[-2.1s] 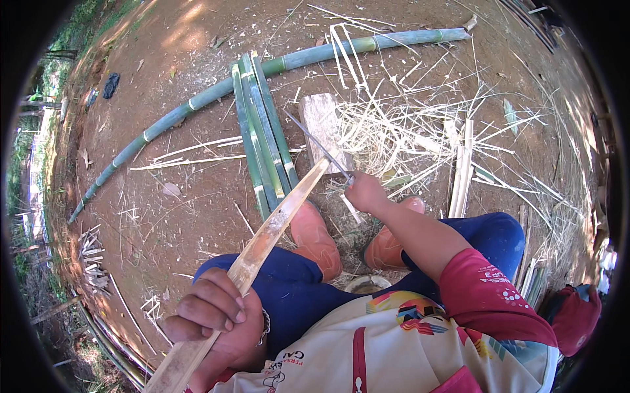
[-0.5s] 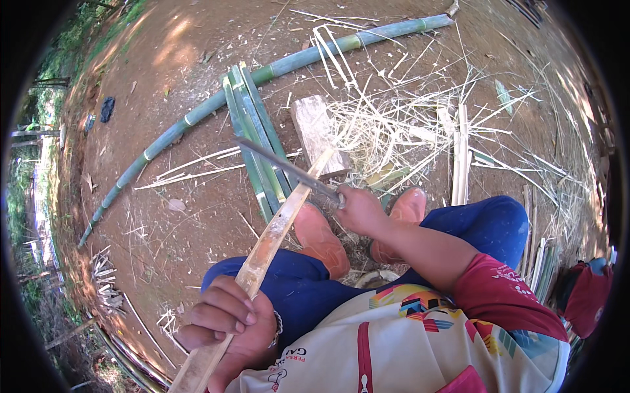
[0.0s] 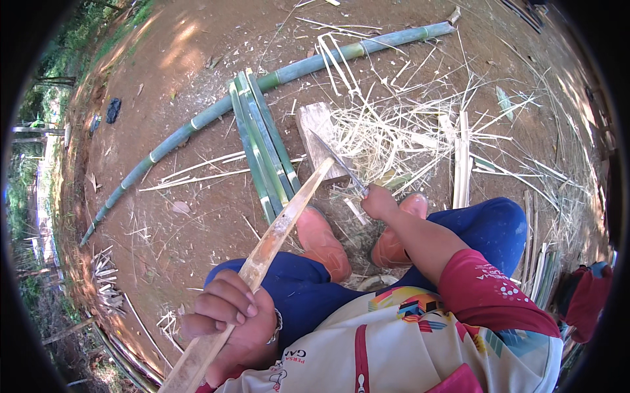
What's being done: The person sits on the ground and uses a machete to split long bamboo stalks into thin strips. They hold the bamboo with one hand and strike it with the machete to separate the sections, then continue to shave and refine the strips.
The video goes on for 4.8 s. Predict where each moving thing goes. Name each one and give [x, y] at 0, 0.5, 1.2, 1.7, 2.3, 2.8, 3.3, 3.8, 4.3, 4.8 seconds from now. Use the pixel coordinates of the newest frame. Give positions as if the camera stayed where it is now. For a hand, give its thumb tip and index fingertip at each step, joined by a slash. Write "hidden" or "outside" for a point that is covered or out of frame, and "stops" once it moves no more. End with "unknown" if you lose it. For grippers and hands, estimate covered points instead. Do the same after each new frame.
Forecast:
machete with orange handle: [345, 167] [346, 150] [325, 209] [361, 203] [407, 172] [397, 169] [385, 193] [382, 190] [373, 187] [361, 231]
split bamboo strip: [268, 246] [215, 260] [197, 243] [289, 172] [347, 199] [365, 221] [368, 236] [367, 227] [363, 227] [361, 221]
left hand: [213, 390]/[222, 329] [105, 313]/[135, 287] [31, 187]/[41, 169] [314, 264]/[303, 226] [346, 265]/[351, 255] [367, 264]/[374, 261] [379, 269]/[379, 282] [379, 262]/[382, 270] stops
right hand: [365, 199]/[369, 194] [358, 190]/[364, 179] [347, 266]/[343, 245] [351, 259]/[351, 238] [391, 211]/[385, 196] [400, 230]/[400, 208] [411, 237]/[414, 218] [405, 244]/[415, 208] [399, 242]/[406, 207] [396, 257]/[397, 234]

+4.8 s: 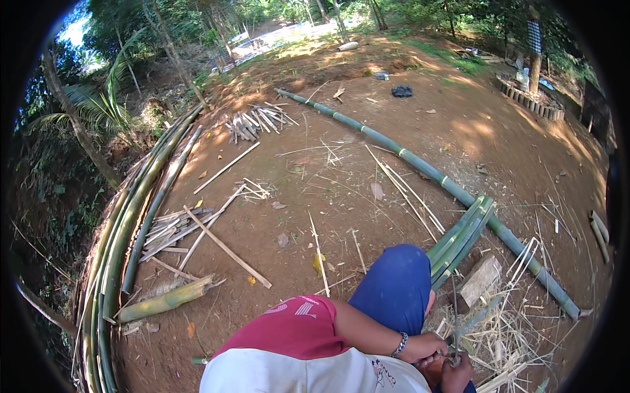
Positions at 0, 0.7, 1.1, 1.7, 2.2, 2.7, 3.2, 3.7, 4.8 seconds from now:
machete with orange handle: [456, 329] [452, 327] [438, 328] [443, 323] [465, 316] [453, 322] [440, 324] [436, 329] [433, 332]
split bamboo strip: [474, 320] [476, 323] [475, 327] [487, 324] [500, 318] [494, 322] [489, 320] stops
left hand: [445, 350]/[440, 357] [446, 353]/[442, 361] [438, 349]/[437, 357] [450, 346]/[448, 355] [477, 341]/[467, 353] [471, 349]/[454, 358] [467, 349]/[449, 357] [465, 351]/[451, 356] [467, 354]/[453, 356]
right hand: [447, 361]/[459, 354] [443, 362]/[453, 356] [439, 364]/[447, 359] [444, 366]/[454, 358] [460, 361]/[469, 355] [458, 370]/[469, 360] stops

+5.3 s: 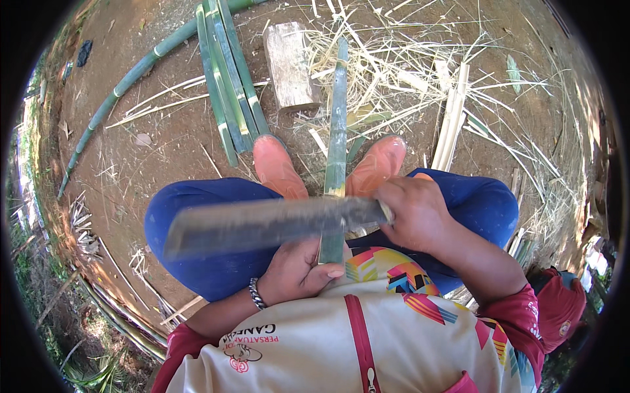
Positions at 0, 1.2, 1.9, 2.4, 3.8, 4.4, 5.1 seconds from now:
machete with orange handle: [290, 219] [320, 237] [335, 211] [331, 225] [332, 197] [340, 141] [398, 50]
split bamboo strip: [337, 149] [339, 153] [342, 151] [340, 153] [337, 153] [334, 158] [289, 149]
left hand: [344, 271]/[333, 257] [352, 270]/[341, 257] [358, 277]/[347, 246] [354, 274]/[348, 250] [349, 272]/[340, 251] [343, 265]/[338, 246] [259, 226]/[283, 218]
right hand: [384, 225]/[381, 204] [411, 211]/[407, 193] [428, 203]/[422, 185] [422, 210]/[420, 193] [419, 213]/[416, 195] [409, 178]/[406, 162] [423, 124]/[424, 115]

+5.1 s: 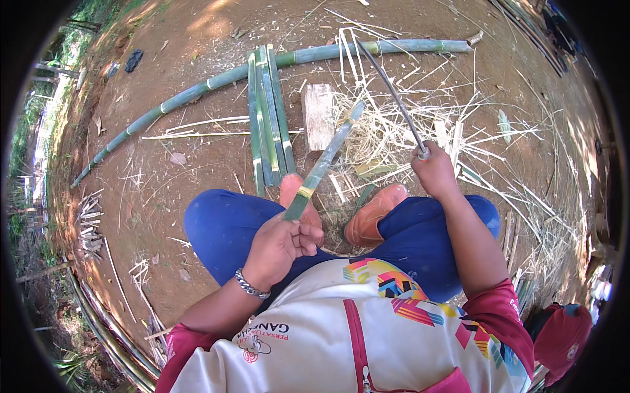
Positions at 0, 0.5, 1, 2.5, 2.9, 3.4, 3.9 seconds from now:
machete with orange handle: [399, 106] [390, 121] [392, 127] [332, 143] [289, 150] [293, 142] [297, 139]
split bamboo strip: [323, 163] [297, 136] [217, 133] [225, 185] [248, 181] [258, 175] [256, 178]
left hand: [293, 215]/[311, 216] [249, 148]/[255, 152] [101, 130]/[117, 136] [104, 267]/[130, 242] [138, 316]/[161, 290] [137, 318]/[161, 296] [146, 335]/[162, 299]
right hand: [416, 159]/[417, 154] [409, 163]/[411, 152] [410, 169]/[412, 159] [357, 184]/[361, 174] [325, 181]/[328, 169] [328, 173]/[327, 165] [326, 175]/[325, 164]

